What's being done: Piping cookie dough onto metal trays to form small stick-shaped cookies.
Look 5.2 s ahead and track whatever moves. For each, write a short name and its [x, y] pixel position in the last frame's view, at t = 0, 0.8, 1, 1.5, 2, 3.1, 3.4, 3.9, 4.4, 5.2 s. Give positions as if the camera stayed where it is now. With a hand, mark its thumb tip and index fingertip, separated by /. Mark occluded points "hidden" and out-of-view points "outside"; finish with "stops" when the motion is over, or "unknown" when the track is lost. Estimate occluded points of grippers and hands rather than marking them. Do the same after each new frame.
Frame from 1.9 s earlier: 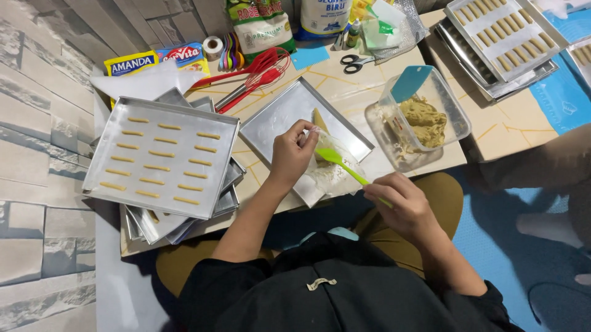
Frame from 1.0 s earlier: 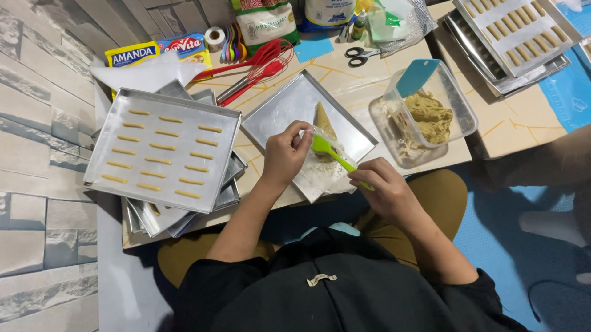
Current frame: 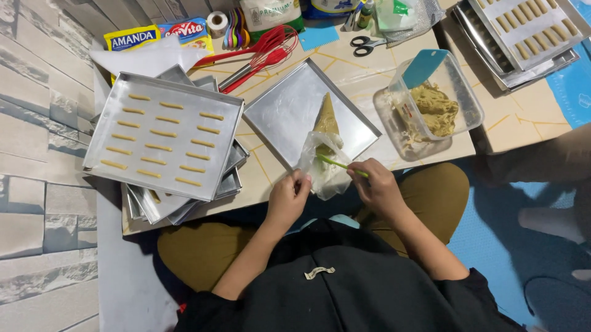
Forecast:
green silicone spatula: [340, 165] [330, 158] [332, 152] [334, 160] [313, 175] [331, 147] [313, 168] [322, 167] [320, 173] [351, 157]
clear piping bag with dough: [325, 144] [321, 145] [319, 142] [311, 142] [311, 145] [316, 135] [314, 137] [313, 139] [316, 140] [328, 141]
left hand: [310, 179]/[305, 187] [296, 176]/[295, 186] [281, 165]/[280, 169] [271, 174]/[270, 179] [290, 181]/[289, 185] [283, 167]/[285, 171] [291, 171]/[291, 178] [295, 173]/[294, 180] [319, 181]/[321, 191] [338, 183]/[340, 196]
right hand: [352, 171]/[350, 169] [340, 165]/[339, 162] [339, 154]/[337, 152] [345, 162]/[344, 160] [324, 181]/[321, 179] [333, 150]/[332, 150] [319, 176]/[318, 177] [327, 176]/[326, 178] [329, 183]/[327, 183] [358, 162]/[357, 162]

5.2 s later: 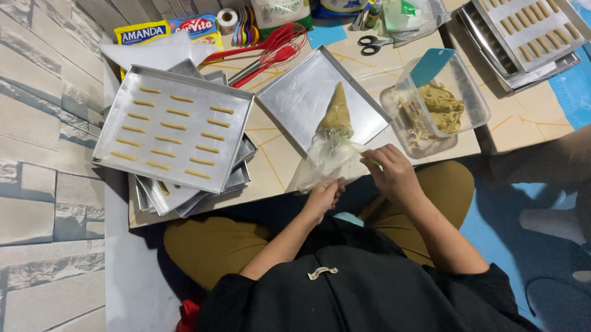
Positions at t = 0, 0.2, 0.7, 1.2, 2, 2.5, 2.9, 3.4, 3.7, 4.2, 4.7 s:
green silicone spatula: [356, 153] [363, 181] [366, 156] [359, 158] [368, 148] [368, 147] [361, 144] [357, 140] [356, 138] [355, 133] [380, 140]
clear piping bag with dough: [332, 138] [333, 139] [335, 140] [340, 132] [345, 129] [344, 129] [342, 128] [342, 128] [341, 126] [340, 126] [355, 121]
left hand: [342, 180]/[344, 193] [356, 183]/[361, 188] [362, 187]/[363, 193] [346, 156]/[339, 139] [356, 125]/[357, 131] [358, 121]/[359, 127] [358, 114]/[359, 117] [355, 105]/[356, 106] [352, 101]/[353, 104] [350, 94]/[352, 97] [363, 89]/[364, 91]
right hand: [363, 158]/[363, 157] [368, 183]/[367, 183] [367, 166]/[369, 167] [360, 157]/[361, 157] [372, 155]/[373, 154] [372, 162]/[373, 159] [364, 157]/[366, 156] [360, 152]/[362, 150] [362, 157]/[363, 156] [362, 150]/[363, 147] [392, 163]/[393, 161]

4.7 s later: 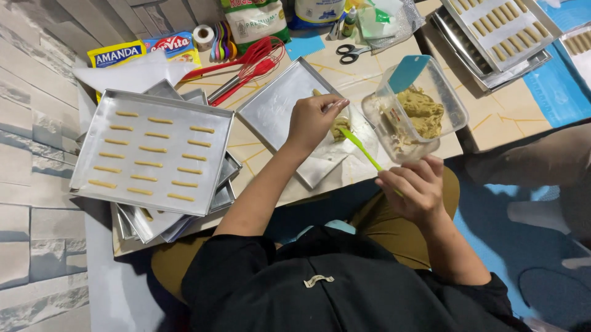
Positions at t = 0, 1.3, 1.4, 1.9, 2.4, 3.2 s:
green silicone spatula: [364, 151] [368, 151] [375, 149] [371, 158] [373, 162] [382, 166]
clear piping bag with dough: [339, 134] [348, 138] [347, 137] [343, 143] [342, 147] [347, 143]
left hand: [344, 102]/[345, 104] [380, 109]/[379, 108] [380, 109]/[379, 109] [382, 120]/[382, 121] [385, 128]/[384, 129] [365, 150]/[358, 127]
right hand: [378, 173]/[378, 171] [374, 167]/[376, 164] [379, 170]/[382, 164] [378, 172]/[380, 167] [377, 175]/[377, 169] [393, 178]/[392, 172]

